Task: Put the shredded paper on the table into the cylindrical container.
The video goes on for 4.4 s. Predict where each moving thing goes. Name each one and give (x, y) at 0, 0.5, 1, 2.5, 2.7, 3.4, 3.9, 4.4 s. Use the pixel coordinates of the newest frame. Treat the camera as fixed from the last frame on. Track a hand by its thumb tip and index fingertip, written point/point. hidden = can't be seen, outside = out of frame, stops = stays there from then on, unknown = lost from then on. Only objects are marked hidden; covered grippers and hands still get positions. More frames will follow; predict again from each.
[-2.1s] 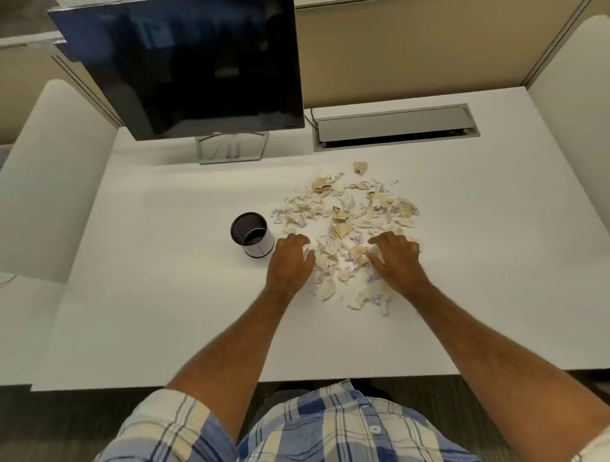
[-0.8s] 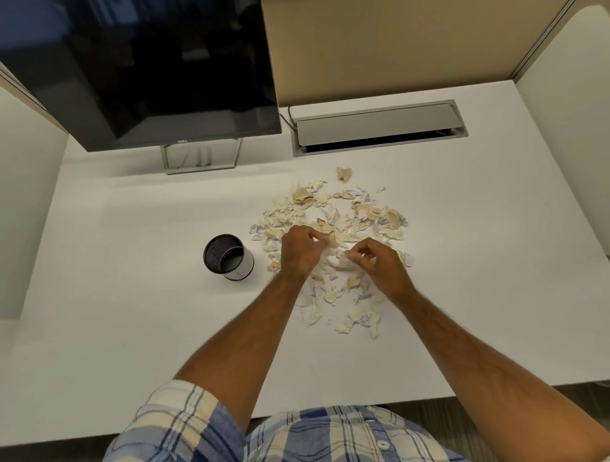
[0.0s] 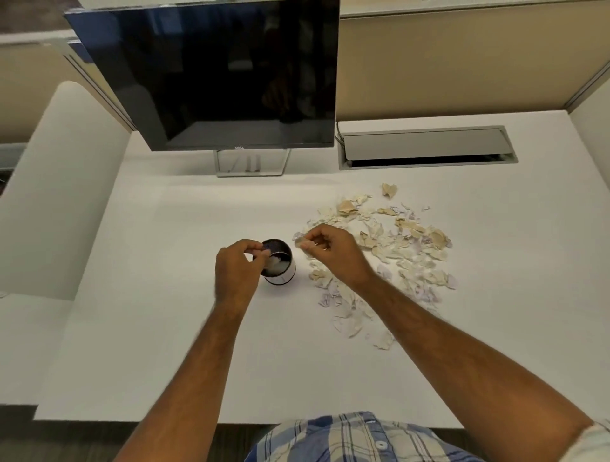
tan paper scrap: (347, 207) (347, 207) (347, 207) (273, 253) (275, 265) hidden hidden hidden
tan paper scrap: hidden hidden (368, 241) (285, 240) (273, 252) hidden hidden hidden
left hand: (269, 251)/(263, 250) (272, 236)/(274, 234) (340, 207)/(340, 206) (266, 250)/(267, 249) (255, 251)/(260, 248) (317, 236)/(319, 234) (313, 239)/(316, 235) (315, 231)/(314, 232)
right hand: (302, 244)/(306, 242) (325, 244)/(325, 241) (362, 250)/(367, 236) (290, 239)/(292, 239) (283, 248)/(282, 242) (407, 235)/(404, 231) (435, 246)/(439, 237) (438, 226)/(437, 228)

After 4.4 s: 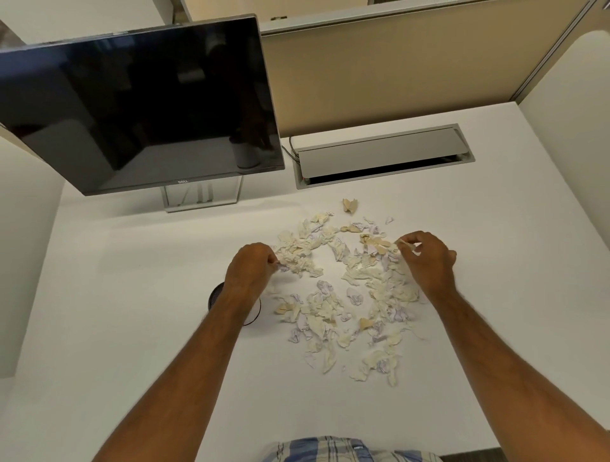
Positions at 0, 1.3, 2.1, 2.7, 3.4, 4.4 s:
tan paper scrap: (406, 245) (258, 282) hidden hidden hidden hidden
small paper scrap: (277, 264) (225, 304) hidden hidden hidden hidden
heart-shaped tan paper scrap: (350, 206) (350, 206) (350, 206) (353, 206) (312, 212) (224, 307)
tan paper scrap: (375, 243) (375, 243) (368, 240) (366, 242) (365, 239) (230, 291)
left hand: (275, 265)/(274, 266) (216, 290)/(218, 289) (338, 224)/(338, 220) (345, 219)/(353, 210) (311, 223)/(317, 211) (206, 307)/(211, 304)
right hand: (401, 242)/(401, 245) (265, 283)/(265, 276) (375, 244)/(373, 240) (369, 249)/(370, 241) (370, 238)/(375, 238) (237, 288)/(239, 285)

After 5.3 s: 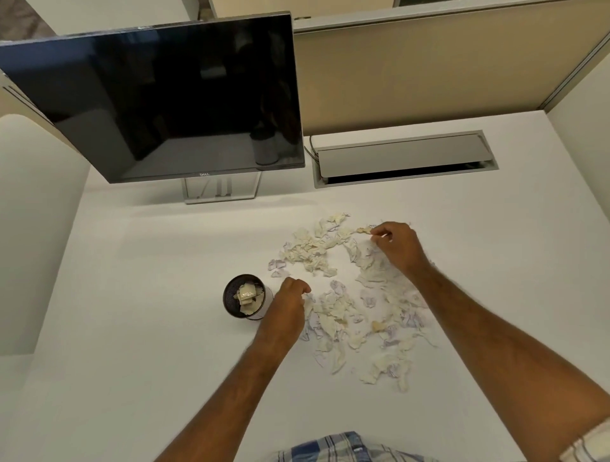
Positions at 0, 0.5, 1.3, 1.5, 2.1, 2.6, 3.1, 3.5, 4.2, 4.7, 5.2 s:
cream paper scrap: (306, 299) (308, 301) (301, 293) (290, 288) (243, 298) (243, 303) hidden hidden hidden hidden hidden
narrow tan paper scrap: (364, 231) (363, 233) (366, 250) (369, 252) (294, 262) (255, 288) hidden hidden hidden hidden hidden
bunch of white paper shreds: hidden hidden hidden hidden hidden hidden (301, 256) (308, 258) (317, 260) (280, 267) (243, 295)
bunch of white paper shreds: hidden hidden hidden hidden hidden hidden (351, 247) (357, 252) (352, 258) (339, 262) (275, 280)
left hand: (294, 301)/(307, 293) (295, 313)/(304, 300) (292, 293)/(297, 290) (281, 291)/(281, 287) (226, 303)/(225, 297) (214, 304)/(213, 301) (274, 279)/(272, 275) (314, 264)/(305, 251) (310, 263)/(315, 261) (275, 269)/(277, 265) (234, 303)/(236, 291)
right hand: (377, 238)/(373, 235) (369, 238)/(369, 231) (372, 252)/(370, 256) (373, 252)/(373, 258) (298, 267)/(298, 270) (259, 280)/(257, 280) (345, 266)/(344, 265) (358, 264)/(360, 250) (356, 262)/(353, 259) (341, 259)/(339, 255) (283, 273)/(277, 272)

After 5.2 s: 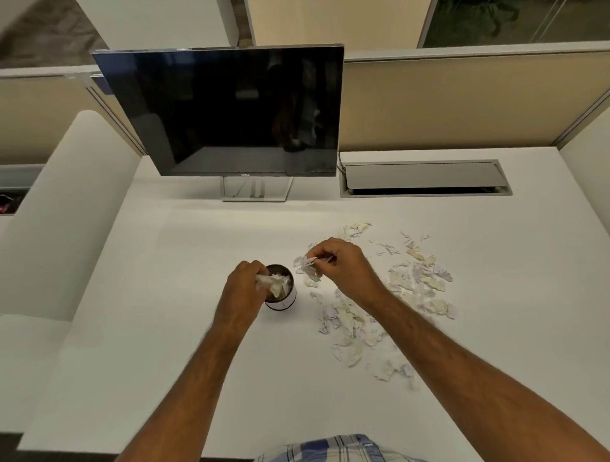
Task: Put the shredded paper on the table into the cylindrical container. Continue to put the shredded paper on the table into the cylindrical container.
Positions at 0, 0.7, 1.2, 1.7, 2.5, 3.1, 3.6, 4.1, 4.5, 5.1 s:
bunch of white paper shreds: (273, 282) (251, 280) (256, 280) (270, 282) (280, 289) (273, 287) hidden hidden hidden hidden
bunch of white paper shreds: (308, 267) (274, 283) (285, 280) (289, 280) hidden hidden hidden hidden hidden hidden
bunch of white paper shreds: hidden hidden hidden hidden hidden (336, 316) (339, 317) (328, 314) (316, 300) (273, 285)
bunch of white paper shreds: hidden hidden hidden hidden hidden (357, 307) (355, 310) (363, 306) (355, 296) (307, 290)
left hand: (265, 288)/(268, 277) (242, 288)/(238, 274) (254, 283)/(254, 277) (279, 289)/(267, 267) (285, 292)/(281, 281) (335, 328)/(330, 299) (347, 327)/(338, 309) (326, 317)/(328, 316) (312, 302)/(312, 300) (271, 289)/(266, 270)
right hand: (315, 262)/(310, 259) (287, 274)/(278, 273) (308, 270)/(301, 267) (303, 279)/(298, 269) (332, 286)/(324, 278) (369, 319)/(365, 301) (362, 320)/(360, 308) (377, 312)/(373, 308) (370, 300)/(368, 297) (320, 292)/(319, 291)

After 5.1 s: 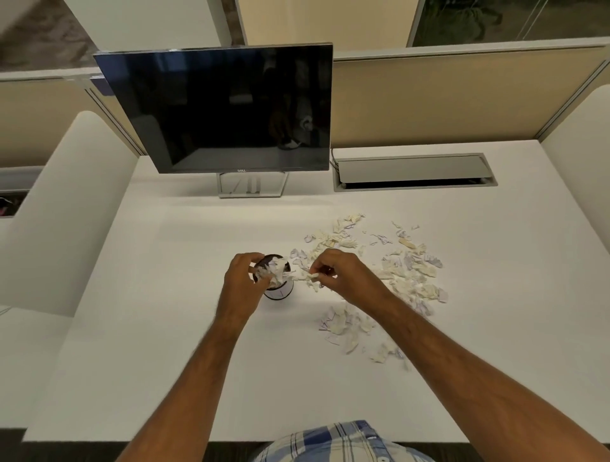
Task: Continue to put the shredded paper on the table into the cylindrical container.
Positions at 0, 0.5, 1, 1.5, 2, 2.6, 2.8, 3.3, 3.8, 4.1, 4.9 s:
bunch of white paper shreds: (303, 275) (272, 269) (270, 275) (277, 274) hidden hidden hidden hidden hidden hidden hidden
bunch of white paper shreds: hidden hidden hidden (320, 244) (320, 244) (320, 244) (320, 244) (320, 244) (322, 242) (325, 242) (290, 238)
bunch of white paper shreds: hidden hidden hidden (345, 225) (345, 225) (345, 225) (345, 225) (345, 225) (343, 224) (338, 238) (345, 237)
left hand: (269, 276)/(264, 258) (244, 282)/(246, 272) (278, 302)/(271, 279) (295, 301)/(274, 280) (293, 293)/(276, 274) (303, 297)/(279, 287) (302, 286)/(281, 283) (307, 255)/(306, 241) (321, 256)/(322, 232) (321, 249)/(324, 239) (290, 242)/(292, 238)
right hand: (316, 276)/(314, 275) (279, 271)/(275, 268) (274, 273)/(269, 273) (303, 252)/(293, 250) (340, 269)/(333, 268) (364, 280)/(356, 279) (368, 276)/(359, 277) (357, 254)/(356, 241) (346, 242)/(346, 213) (342, 243)/(337, 231) (353, 240)/(350, 236)

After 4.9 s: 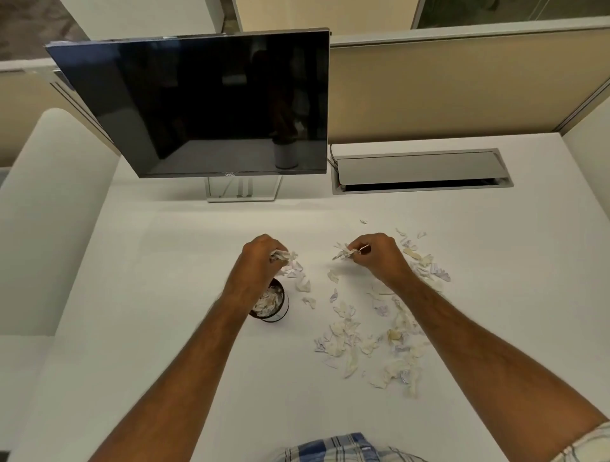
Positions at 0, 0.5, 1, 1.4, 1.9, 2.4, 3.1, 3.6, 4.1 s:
bunch of white paper shreds: (283, 257) (267, 295) (260, 308) hidden hidden hidden hidden hidden hidden
bunch of white paper shreds: (345, 251) (319, 262) (259, 288) (263, 300) (265, 301) hidden hidden hidden hidden
left hand: (283, 260)/(286, 255) (270, 306)/(271, 285) (233, 302)/(235, 292) (264, 327)/(264, 308) (269, 316)/(257, 297) (294, 333)/(270, 308) (293, 303)/(275, 294) (308, 304)/(315, 275) (304, 291)/(298, 263)
right hand: (353, 255)/(350, 251) (323, 268)/(323, 263) (272, 288)/(264, 285) (266, 299)/(261, 295) (281, 287)/(269, 285) (312, 284)/(305, 282) (364, 302)/(358, 301) (388, 305)/(384, 302) (388, 299)/(385, 296)

